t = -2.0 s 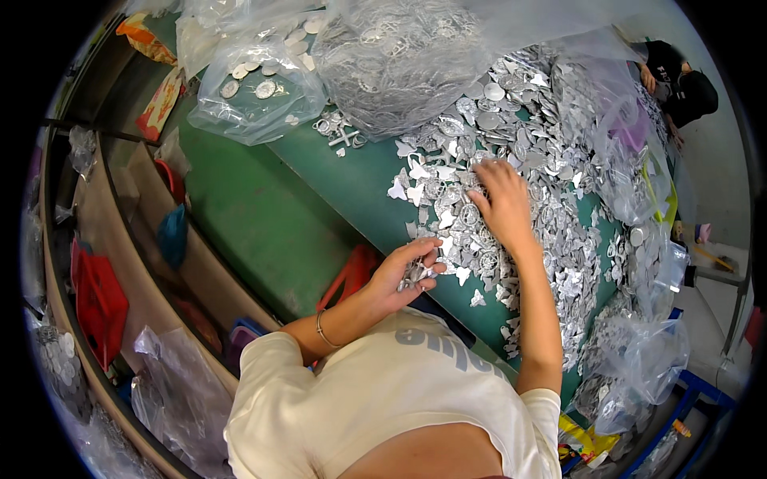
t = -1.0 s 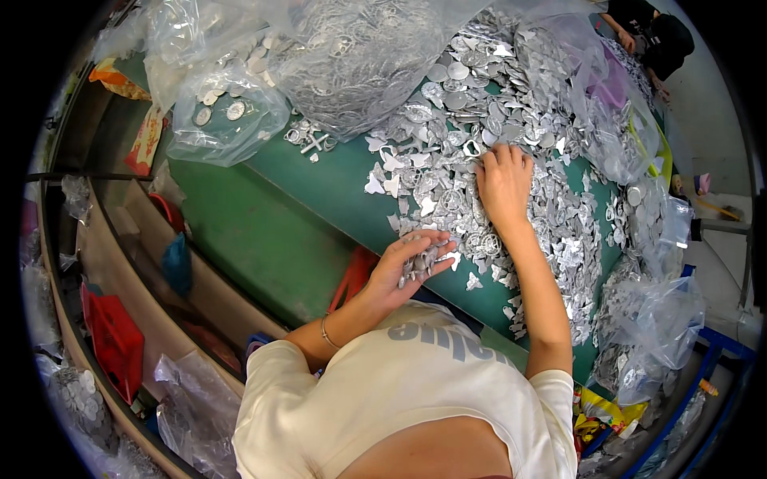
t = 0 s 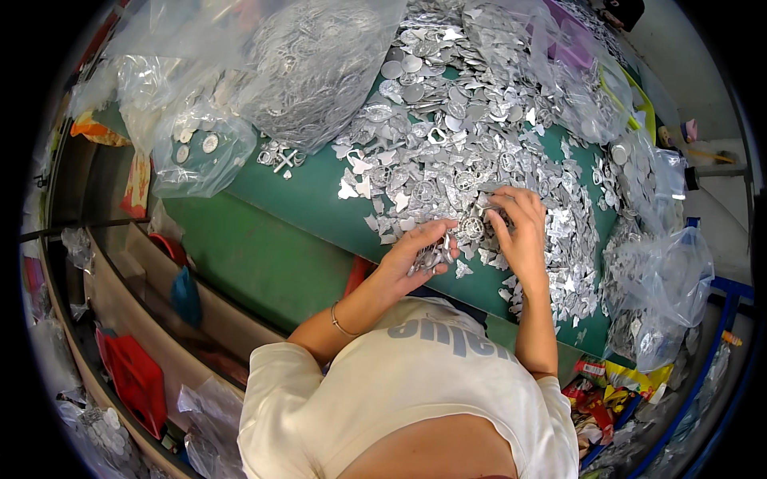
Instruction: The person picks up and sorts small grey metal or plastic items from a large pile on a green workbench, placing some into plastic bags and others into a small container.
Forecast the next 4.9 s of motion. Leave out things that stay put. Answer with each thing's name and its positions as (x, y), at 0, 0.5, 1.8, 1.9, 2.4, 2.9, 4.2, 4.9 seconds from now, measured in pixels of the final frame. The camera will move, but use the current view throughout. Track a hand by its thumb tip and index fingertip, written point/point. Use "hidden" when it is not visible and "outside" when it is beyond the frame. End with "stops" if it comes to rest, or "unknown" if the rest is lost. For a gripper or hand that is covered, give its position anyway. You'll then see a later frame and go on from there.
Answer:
handful of small grey metal pieces: (433, 256) (469, 245) (545, 98) (570, 91) hidden hidden hidden hidden
handful of grey metal rings: hidden hidden hidden hidden hidden (538, 245) hidden (520, 268)
left hand: (437, 227)/(454, 225) (471, 225)/(480, 215) (432, 203)/(448, 194) (426, 205)/(442, 195) (457, 229)/(469, 217) (493, 227)/(505, 210) (466, 233)/(467, 202) (438, 218)/(448, 216)
right hand: (487, 219)/(489, 207) (488, 225)/(487, 228) (563, 95)/(552, 86) (588, 92)/(578, 81) (554, 172)/(551, 152) (530, 237)/(542, 235) (511, 253)/(520, 245) (507, 257)/(502, 240)

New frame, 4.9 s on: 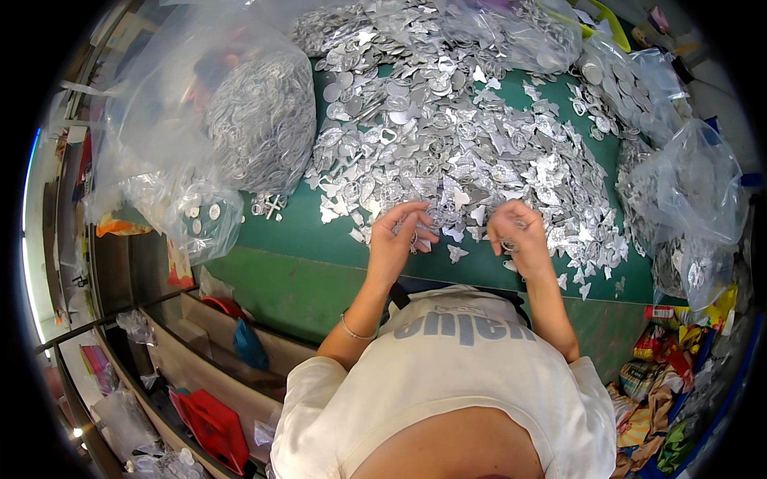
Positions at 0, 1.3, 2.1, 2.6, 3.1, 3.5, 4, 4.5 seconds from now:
bunch of grey metal rings: (413, 236) hidden (460, 253) (471, 255) hidden hidden hidden (507, 226)
handful of grey metal rings: (513, 234) (535, 234) hidden hidden (615, 201) (612, 212) (608, 225) (604, 222)
left hand: (413, 212)/(424, 206) (478, 237)/(473, 220) (475, 224)/(490, 232) (494, 235)/(502, 228) (507, 157)/(521, 143) (497, 145)/(519, 143) (504, 118)/(510, 120) (530, 213)/(535, 211)
right hand: (494, 227)/(484, 211) (530, 198)/(519, 198) (565, 195)/(564, 200) (574, 197)/(582, 190) (605, 187)/(605, 175) (597, 177)/(600, 177) (614, 203)/(605, 188) (586, 200)/(587, 200)

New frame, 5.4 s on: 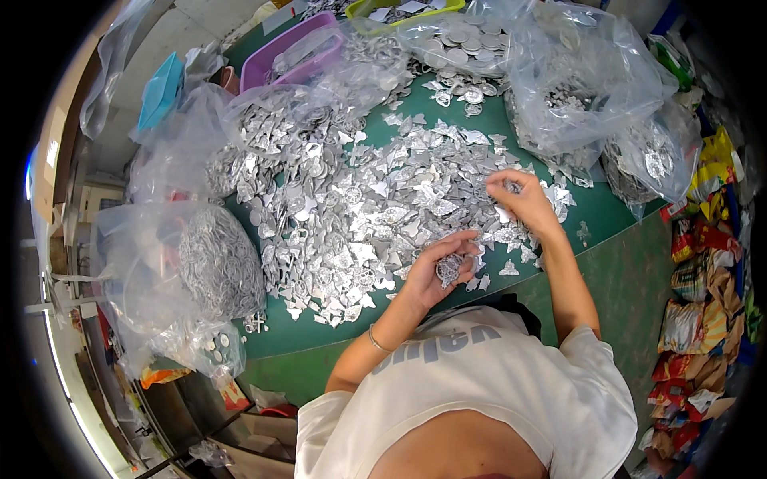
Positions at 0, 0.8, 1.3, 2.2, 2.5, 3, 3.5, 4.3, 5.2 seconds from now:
bunch of grey metal rings: (449, 268) (452, 279) (453, 289) (454, 283) (454, 286) (461, 283) (465, 274) (426, 260) (191, 330)
handful of grey metal rings: (512, 189) (512, 210) hidden hidden hidden hidden hidden hidden hidden
left hand: (459, 241)/(474, 233) (458, 249)/(479, 244) (451, 243)/(478, 251) (452, 259)/(467, 258) (454, 266)/(475, 255) (455, 255)/(477, 249) (456, 247)/(471, 246) (416, 231)/(428, 226) (166, 332)/(166, 315)
right hand: (491, 191)/(491, 181) (508, 187)/(496, 200) (461, 302)/(446, 279) (538, 217)/(541, 209) (529, 210)/(530, 195) (512, 226)/(513, 210) (487, 265)/(485, 248) (426, 275)/(419, 238) (450, 237)/(442, 234)

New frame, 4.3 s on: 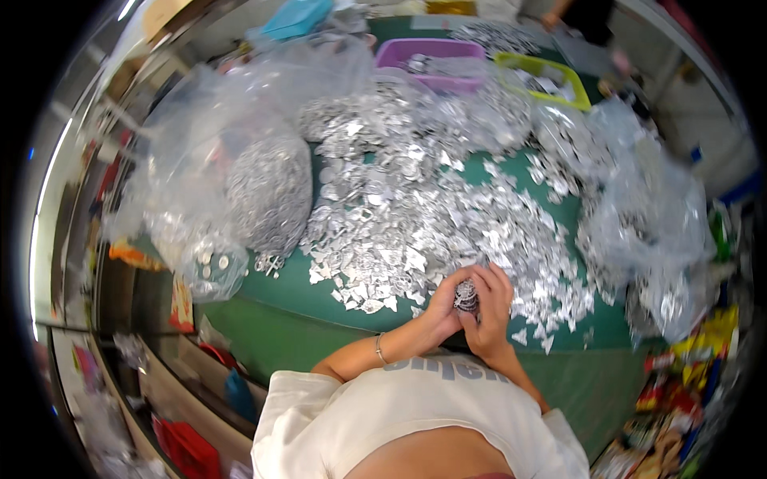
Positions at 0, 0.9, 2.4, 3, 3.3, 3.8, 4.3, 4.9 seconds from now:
bunch of grey metal rings: (466, 295) (229, 234) hidden hidden hidden hidden hidden hidden
bunch of grey metal rings: hidden hidden hidden hidden (463, 227) (464, 203) (456, 206) (444, 209)
left hand: (468, 267)/(477, 269) (202, 220)/(210, 204) (377, 266)/(369, 258) (348, 258)/(351, 255) (357, 260)/(358, 255) (348, 259)/(350, 253) (334, 228)/(323, 212) (344, 230)/(341, 218)
right hand: (464, 306)/(476, 274) (488, 287)/(482, 281) (441, 216)/(439, 211) (404, 239)/(416, 229) (451, 210)/(450, 207) (445, 206)/(451, 198) (415, 210)/(424, 194) (442, 182)/(436, 187)

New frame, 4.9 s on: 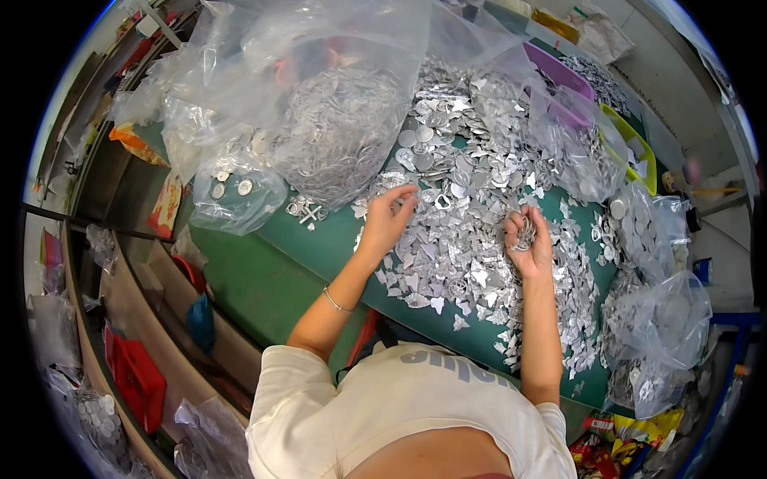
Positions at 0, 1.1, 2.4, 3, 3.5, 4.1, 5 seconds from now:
bunch of grey metal rings: (524, 234) hidden (504, 313) (524, 318) hidden hidden (560, 318)
left hand: (410, 206)/(412, 192) (433, 196)/(441, 189) (448, 304)/(459, 281) (462, 304)/(466, 304) (470, 311)/(480, 303) (490, 274)/(492, 266) (498, 285)/(494, 271)
right hand: (533, 207)/(526, 209) (480, 286)/(472, 266) (492, 302)/(494, 291) (507, 309)/(509, 299) (536, 274)/(540, 264) (520, 274)/(528, 264) (572, 295)/(564, 290)

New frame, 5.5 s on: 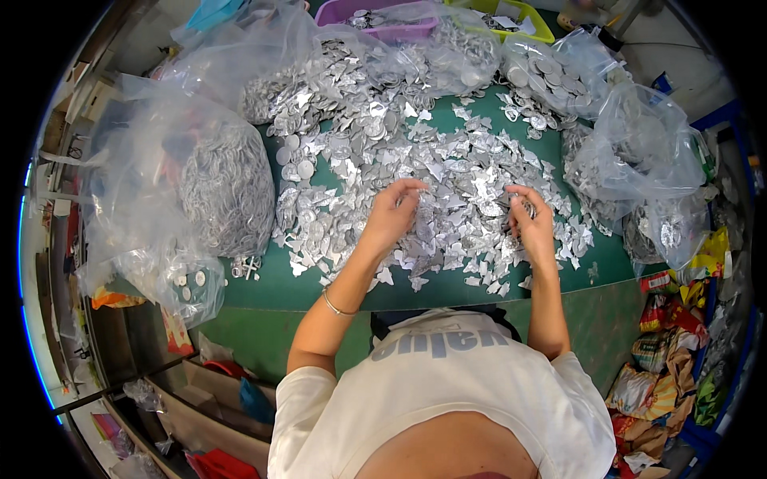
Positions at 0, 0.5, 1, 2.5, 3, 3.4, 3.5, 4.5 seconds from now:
bunch of grey metal rings: (524, 216) (444, 250) (453, 253) hidden hidden hidden hidden hidden
large clear plastic bag of metal rings: (201, 171) (201, 171) (201, 171) (191, 185) (190, 182) (195, 176) stops
left hand: (422, 201)/(428, 200) (449, 219)/(470, 216) (459, 238)/(465, 218) (135, 173)/(130, 192) (108, 150)/(123, 171) (245, 192)/(239, 174) (318, 181)/(313, 155) (406, 136)/(394, 114)
right hand: (510, 198)/(503, 194) (436, 259)/(436, 224) (507, 172)/(511, 168) (475, 234)/(472, 233) (472, 227)/(468, 227) (496, 208)/(495, 201) (501, 197)/(501, 186) (417, 111)/(425, 85)

